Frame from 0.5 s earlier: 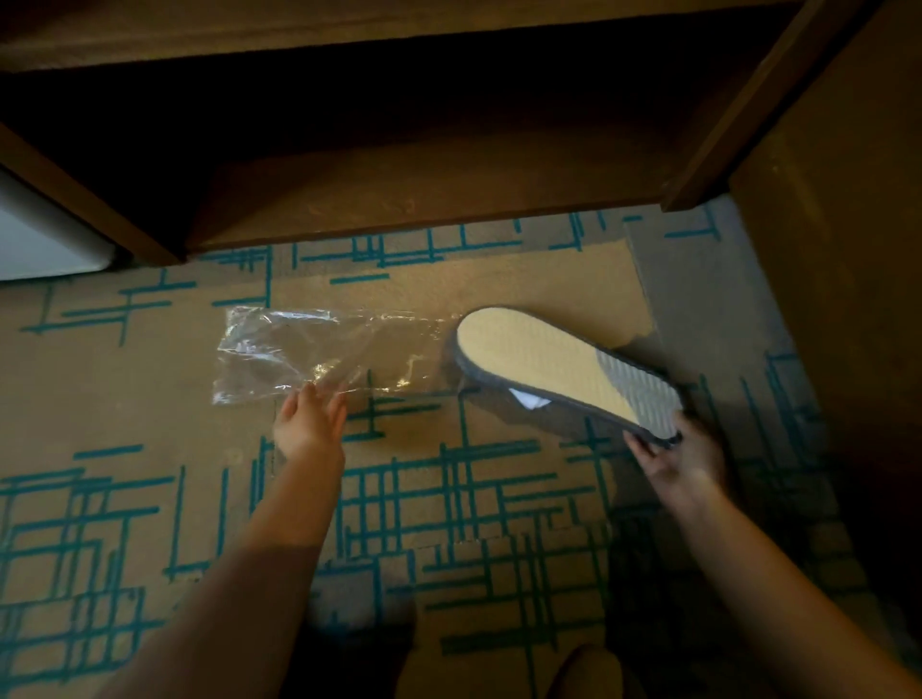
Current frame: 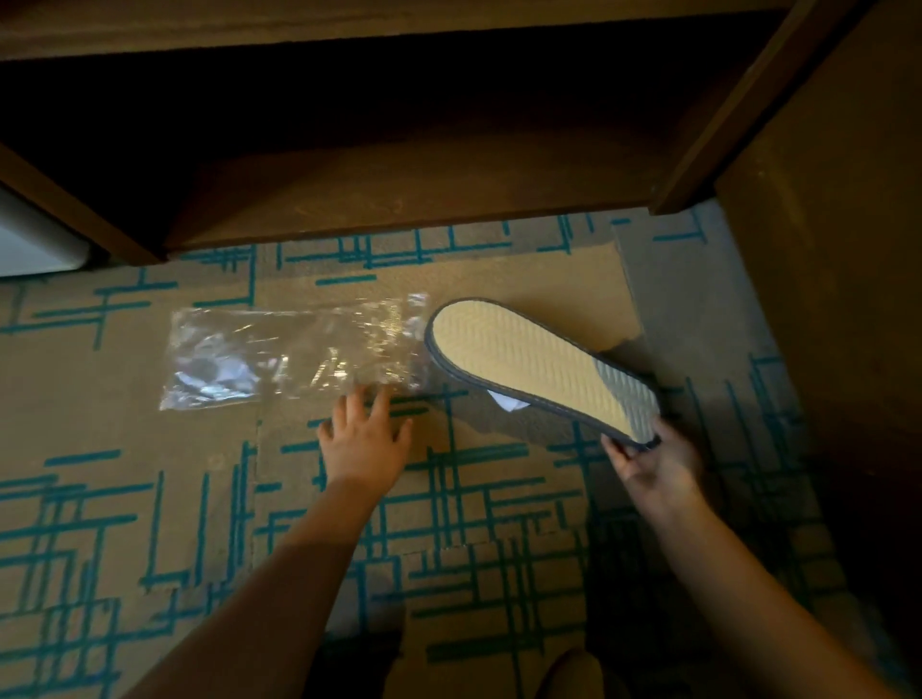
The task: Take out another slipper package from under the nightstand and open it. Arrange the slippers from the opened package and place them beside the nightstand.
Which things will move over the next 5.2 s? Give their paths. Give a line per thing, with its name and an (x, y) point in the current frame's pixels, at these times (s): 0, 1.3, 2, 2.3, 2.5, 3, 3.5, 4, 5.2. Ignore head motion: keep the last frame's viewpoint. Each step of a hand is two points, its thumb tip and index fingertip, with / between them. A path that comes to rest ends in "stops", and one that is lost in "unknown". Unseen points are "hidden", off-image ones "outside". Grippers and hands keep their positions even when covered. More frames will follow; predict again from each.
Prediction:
white slipper with gray trim: (542, 368) (524, 389) (522, 392) (525, 473) (530, 481) (532, 483) (529, 498) (593, 459) (510, 345)
white slipper with gray trim: hidden hidden hidden (522, 390) (522, 390) (522, 390) (522, 390) (524, 384) (532, 431)
left hand: (407, 419)/(386, 379) (435, 436)/(447, 387) (399, 374)/(406, 370) (409, 468)/(412, 470) (415, 473)/(417, 475) (475, 529)/(465, 422) (414, 415)/(424, 390) (454, 426)/(469, 385) (474, 471)/(463, 367)
right hand: (641, 421)/(628, 411) (568, 431)/(568, 365) (622, 368)/(628, 350) (621, 433)/(618, 418) (620, 446)/(623, 436) (524, 504)/(522, 410) (527, 541)/(497, 462) (587, 506)/(559, 429) (509, 480)/(489, 382)

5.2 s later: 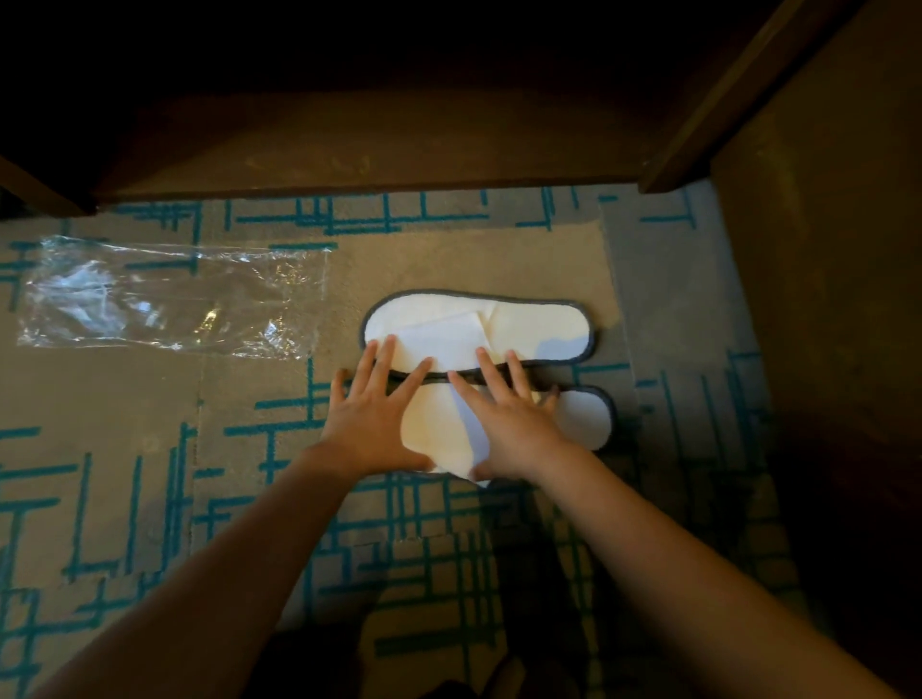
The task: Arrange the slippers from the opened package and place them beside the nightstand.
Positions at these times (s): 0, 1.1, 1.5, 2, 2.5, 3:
white slipper with gray trim: (477, 330) (578, 330) (586, 322) (607, 308) (608, 306) (614, 295)
white slipper with gray trim: (497, 422) (591, 409) (601, 408) (618, 395) (624, 392) (637, 383)
left hand: (433, 462)/(427, 351) (517, 435)/(530, 345) (500, 443)/(530, 346) (517, 419)/(549, 327) (522, 413)/(550, 324) (530, 378)/(523, 323)
right hand: (470, 472)/(454, 368) (519, 443)/(575, 366) (532, 447)/(589, 370) (544, 426)/(606, 359) (551, 422)/(614, 358) (577, 404)/(599, 378)

